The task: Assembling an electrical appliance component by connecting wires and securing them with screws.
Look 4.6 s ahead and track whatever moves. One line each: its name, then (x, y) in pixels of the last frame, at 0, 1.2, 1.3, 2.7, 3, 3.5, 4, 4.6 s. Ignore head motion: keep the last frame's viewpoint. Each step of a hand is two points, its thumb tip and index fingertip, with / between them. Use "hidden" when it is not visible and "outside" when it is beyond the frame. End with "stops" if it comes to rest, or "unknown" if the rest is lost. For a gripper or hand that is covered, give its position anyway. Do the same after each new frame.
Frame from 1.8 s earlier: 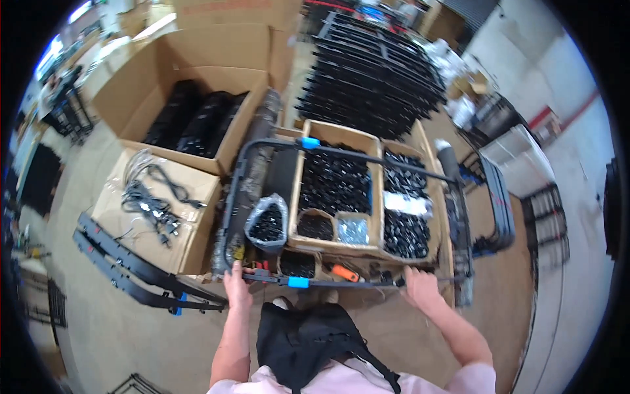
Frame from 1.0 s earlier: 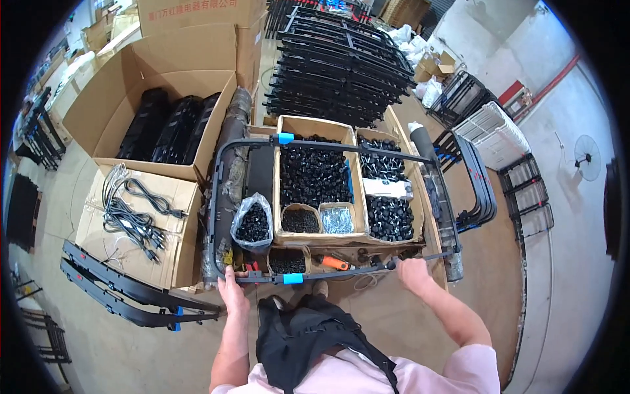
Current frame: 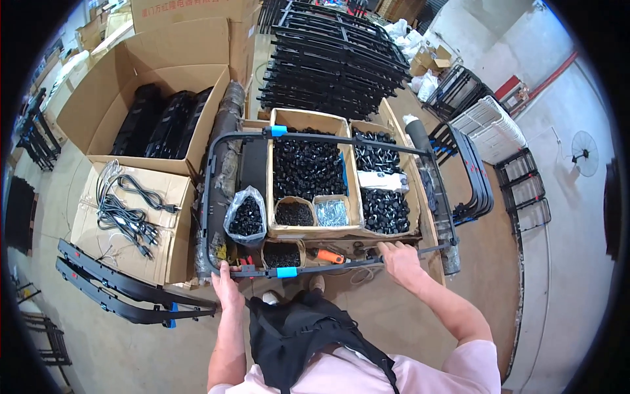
black tubular metal frame with blue clips: (319, 269) (316, 270) (317, 268) (307, 270) (324, 272) (333, 272) stops
black power cord with thin wire ends: (147, 194) (147, 194) (147, 194) (147, 194) (147, 194) (146, 187) (146, 160) (279, 236)
left hand: (224, 266)/(224, 265) (214, 263)/(214, 263) (213, 262)/(213, 263) (211, 257)/(215, 260) (213, 256)/(214, 274) (155, 182)/(145, 197) (162, 173)/(161, 173) (286, 254)/(282, 264)
right hand: (386, 255)/(385, 253) (375, 265)/(382, 258) (376, 264)/(383, 256) (448, 223)/(446, 231) (450, 221)/(447, 230) (428, 224)/(428, 220) (388, 251)/(387, 246) (307, 193)/(296, 204)

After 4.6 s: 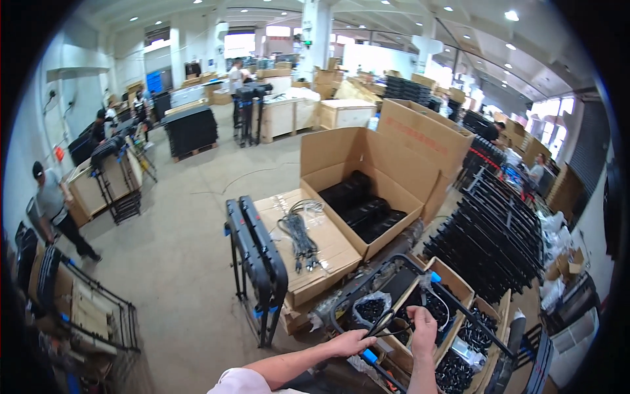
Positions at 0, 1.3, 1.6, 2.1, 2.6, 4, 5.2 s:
black power cord with thin wire ends: (389, 323) (388, 360) (384, 360) (346, 378) (355, 358) (367, 379) outside
left hand: (380, 340)/(369, 346) (385, 387)/outside (369, 392)/outside (299, 365)/(299, 349) (346, 326)/(357, 326) (357, 359)/(367, 364) (359, 376)/(365, 380)
right hand: (424, 309)/(413, 312) (453, 298)/(446, 303) (463, 290)/(456, 294) (410, 332)/(395, 345) (362, 364)/(349, 375) (369, 384)/outside outside

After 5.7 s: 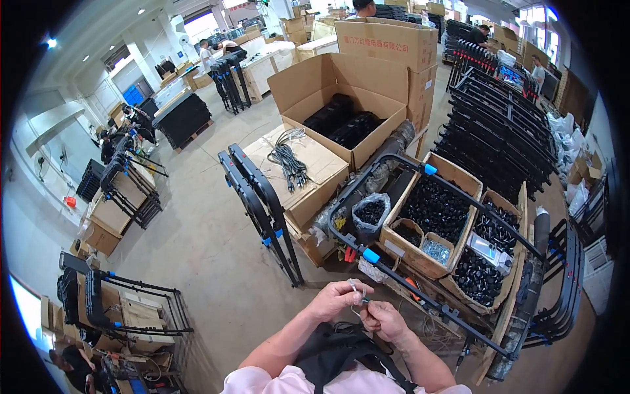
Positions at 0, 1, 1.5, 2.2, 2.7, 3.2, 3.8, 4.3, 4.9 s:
black power cord with thin wire ends: (363, 305) (337, 274) (321, 261) (327, 270) (330, 271) stops
left hand: (360, 293)/(368, 291) (341, 265)/(344, 269) (322, 249)/(329, 254) (329, 257)/(332, 263) (333, 252)/(339, 256) (336, 251)/(341, 255) (341, 250)/(345, 256) (342, 250)/(344, 256) (341, 251)/(340, 257)
right hand: (371, 301)/(362, 315) (341, 271)/(340, 280) (332, 261)/(328, 262) (330, 275)/(333, 277) (337, 269)/(334, 276) unknown

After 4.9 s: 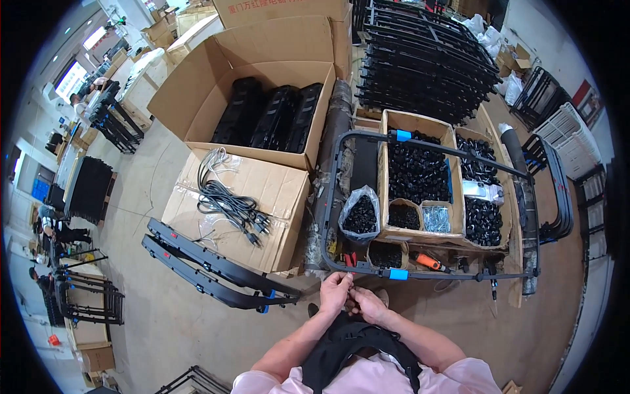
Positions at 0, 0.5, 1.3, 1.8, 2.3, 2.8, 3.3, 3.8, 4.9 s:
black power cord with thin wire ends: (350, 295) (346, 295) (339, 288) (343, 286) (348, 278) (349, 263) (345, 257) (343, 257) (349, 255)
left hand: (348, 274)/(350, 279) (347, 278)/(348, 283) (333, 296)/(330, 293) (340, 297)/(343, 302) (340, 295)/(345, 299) (341, 288)/(346, 284) (343, 278)/(347, 281) (345, 276)/(347, 278) (349, 272)/(353, 275)
right hand: (350, 290)/(348, 296) (348, 292)/(345, 298) (350, 281)/(346, 287) (356, 300)/(356, 300) (348, 251)/(356, 258) (367, 211)/(360, 220) (346, 233)/(350, 241) (337, 221)/(340, 222) (363, 226)/(360, 222)

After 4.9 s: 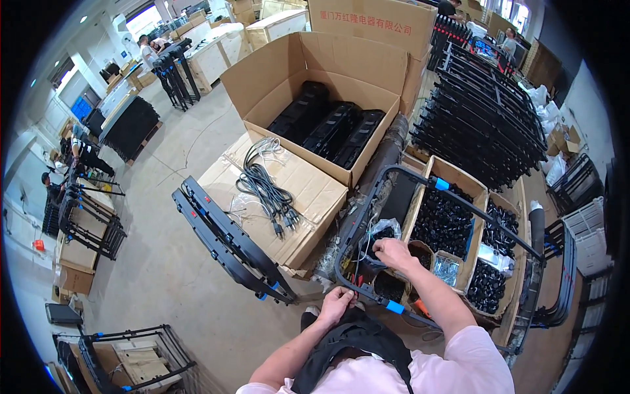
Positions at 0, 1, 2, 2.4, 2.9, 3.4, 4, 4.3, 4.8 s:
black power cord with thin wire ends: (357, 276) (356, 273) (354, 294) (349, 294) (351, 292) (341, 288) (344, 293) stops
small black plastic cord clip: hidden (390, 243) (356, 299) (349, 297) (350, 295) (340, 289) (343, 294) stops
left hand: (352, 291)/(353, 295) (353, 291)/(353, 294) (352, 291)/(351, 295) (351, 288)/(350, 294) (348, 296)/(349, 298) (342, 295)/(344, 294) stops
right hand: (379, 254)/(378, 250) (392, 246)/(391, 243) (363, 303)/(360, 303) (355, 293)/(352, 294) (353, 299)/(353, 293) (348, 295)/(347, 290) (350, 295)/(350, 290) (348, 297)/(345, 293) (346, 297)/(345, 292)

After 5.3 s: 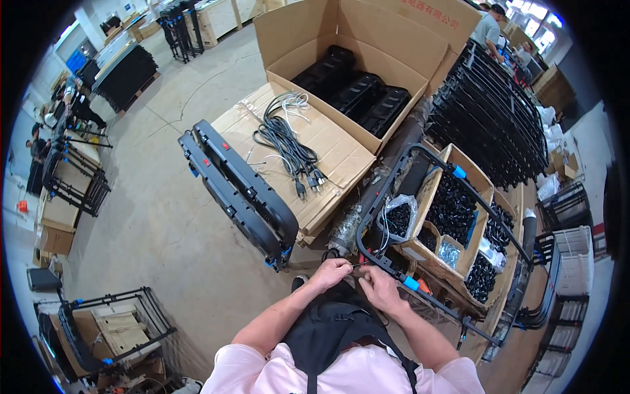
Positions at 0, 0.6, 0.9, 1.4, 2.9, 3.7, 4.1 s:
red-handled pliers: (363, 259) (358, 266) (353, 295) (352, 297) (350, 291) (358, 284) (362, 283)
left hand: (350, 270)/(352, 274) (345, 276)/(347, 280) (348, 277)/(349, 282) (350, 276)/(351, 280) (381, 237)/(372, 231) (386, 242)/(376, 239) (387, 240)/(377, 237)
right hand: (362, 283)/(363, 274) (346, 269)/(351, 266) (342, 301)/(349, 300) (346, 311)/(360, 292) (339, 302)/(363, 283) (342, 295)/(366, 278) (343, 289)/(367, 274)

